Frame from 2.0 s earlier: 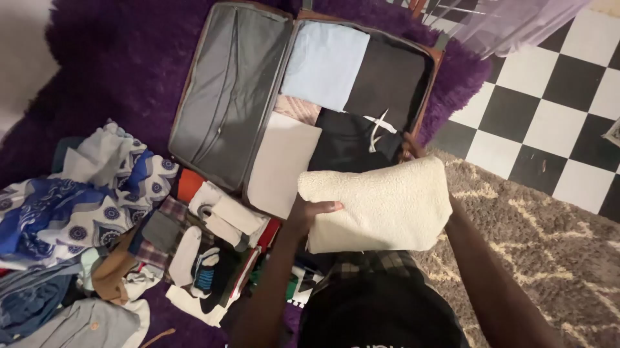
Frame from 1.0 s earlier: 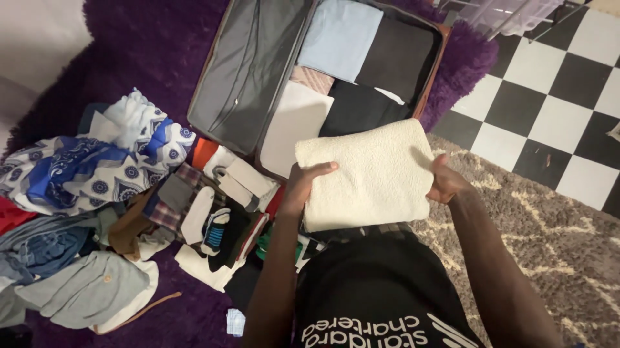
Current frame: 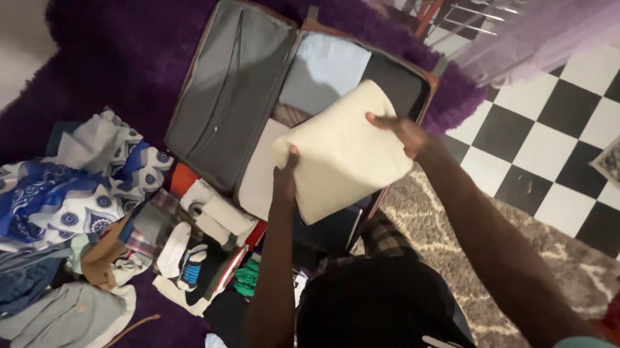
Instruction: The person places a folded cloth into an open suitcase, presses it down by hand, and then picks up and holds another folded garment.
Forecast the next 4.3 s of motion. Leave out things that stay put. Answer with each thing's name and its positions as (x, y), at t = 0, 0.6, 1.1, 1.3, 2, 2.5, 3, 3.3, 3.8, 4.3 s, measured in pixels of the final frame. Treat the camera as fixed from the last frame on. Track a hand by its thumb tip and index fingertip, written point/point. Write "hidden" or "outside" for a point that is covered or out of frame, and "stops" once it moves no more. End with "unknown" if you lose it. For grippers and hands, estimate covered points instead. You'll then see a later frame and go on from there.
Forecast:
folded cream towel: (341, 152) (381, 98) (382, 104) (381, 107) (374, 98) (371, 105) (371, 101) (372, 99) (373, 96) (370, 93)
left hand: (295, 150)/(301, 148) (356, 123)/(347, 109) (340, 124)/(355, 116) (340, 125)/(357, 122) (338, 121)/(359, 116) (343, 130)/(354, 131) (342, 134)/(339, 159) (350, 91)/(340, 78) (375, 84)/(378, 58) (379, 76)/(380, 56)
right hand: (368, 118)/(377, 120) (381, 54)/(388, 75) (400, 37)/(403, 50) (435, 63)/(455, 59) (410, 73)/(406, 86) (406, 85)/(425, 79) (359, 123)/(404, 92) (369, 102)/(411, 79) (374, 92)/(403, 81) (377, 82)/(406, 77)

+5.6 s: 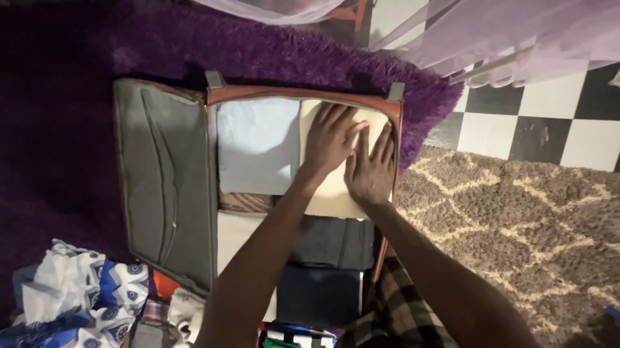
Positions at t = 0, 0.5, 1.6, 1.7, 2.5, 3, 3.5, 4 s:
folded cream towel: (346, 159) (347, 164) (349, 162) (351, 160) (356, 160) (347, 176) (355, 170) (353, 173)
left hand: (361, 126)/(354, 105) (337, 159)/(329, 133) (337, 156)/(323, 128) (342, 161)/(324, 131) (346, 118)/(333, 103) (329, 211)/(315, 176) (334, 214)/(324, 182) (344, 188)/(330, 162)
right hand: (352, 151)/(369, 124) (356, 129)/(384, 115) (364, 182)/(389, 161) (366, 180)/(390, 160) (365, 176)/(391, 157) (371, 217)/(396, 179) (369, 223)/(394, 175) (347, 171)/(368, 139)

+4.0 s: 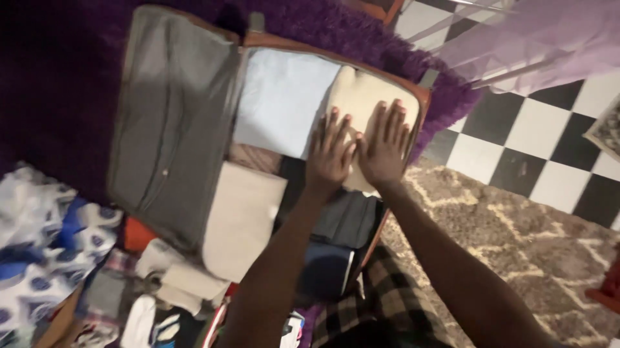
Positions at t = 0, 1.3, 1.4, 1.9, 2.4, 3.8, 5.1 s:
left hand: (355, 144)/(348, 115) (283, 267)/(298, 236) (274, 302)/(285, 270) outside outside outside (195, 345)/(202, 343)
right hand: (358, 133)/(385, 105) (406, 217)/(367, 208) (408, 235)/(367, 228) (392, 311)/(348, 321) outside outside outside

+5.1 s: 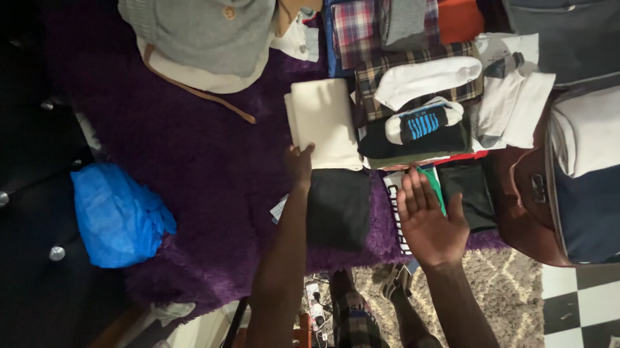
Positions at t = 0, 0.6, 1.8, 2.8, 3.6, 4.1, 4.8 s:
cream sweatpants: (323, 123) (320, 121) (481, 292) outside outside outside outside
left hand: (312, 143)/(307, 150) (317, 138)/(308, 135) (526, 346)/(502, 320) outside/(574, 277) outside outside outside
right hand: (462, 192)/(421, 174) (449, 194)/(413, 179) (462, 264)/(441, 253) outside/(586, 313) outside outside outside

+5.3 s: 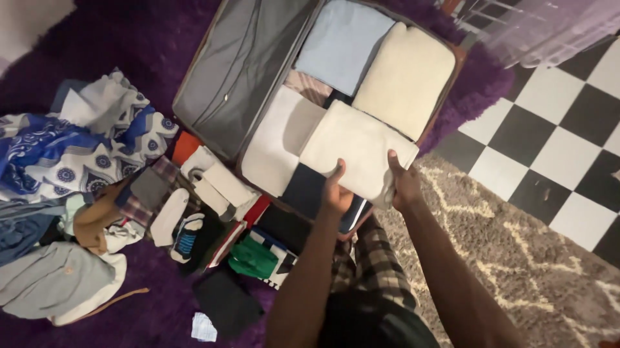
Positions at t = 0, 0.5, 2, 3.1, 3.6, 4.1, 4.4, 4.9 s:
cream sweatpants: (358, 152) (362, 142) (361, 142) (341, 171) (325, 172) (298, 172) (317, 175) (356, 169)
left hand: (339, 163)/(357, 153) (349, 153)/(346, 154) (336, 145)/(334, 150) (323, 171)/(335, 167) (270, 174)/(289, 169) (228, 181)/(256, 166) (226, 203)/(237, 196) (348, 174)/(347, 170)
right hand: (392, 153)/(386, 150) (393, 138)/(393, 147) (403, 168)/(401, 167) (378, 160)/(360, 161) (397, 176)/(386, 175) (376, 183)/(372, 168) (416, 175)/(409, 139) (396, 184)/(381, 150)

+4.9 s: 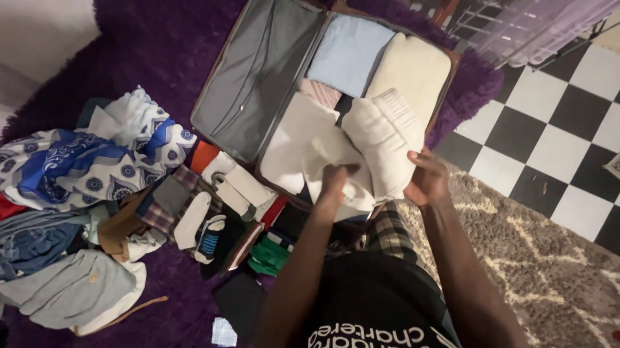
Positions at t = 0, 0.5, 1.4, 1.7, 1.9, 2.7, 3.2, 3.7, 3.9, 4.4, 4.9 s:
cream sweatpants: (368, 155) (349, 165) (352, 189) (355, 167) (349, 160) (348, 174) (358, 190) (405, 245) (480, 270) (618, 314) (612, 289)
left hand: (359, 163)/(358, 162) (222, 258)/(216, 247) (353, 141)/(349, 129) (319, 107)/(314, 109) (309, 99)/(305, 102) (302, 106)/(299, 100) (304, 135)/(291, 142) (360, 229)/(351, 206) (457, 278)/(433, 246) (537, 292)/(513, 271) (546, 314)/(517, 286)
right hand: (408, 157)/(392, 132) (516, 111)/(495, 92) (396, 136)/(387, 137) (447, 98)/(437, 100) (440, 92)/(429, 93) (441, 110)/(432, 106) (452, 130)/(445, 127) (496, 182)/(485, 180) (593, 203)/(580, 203) outside outside

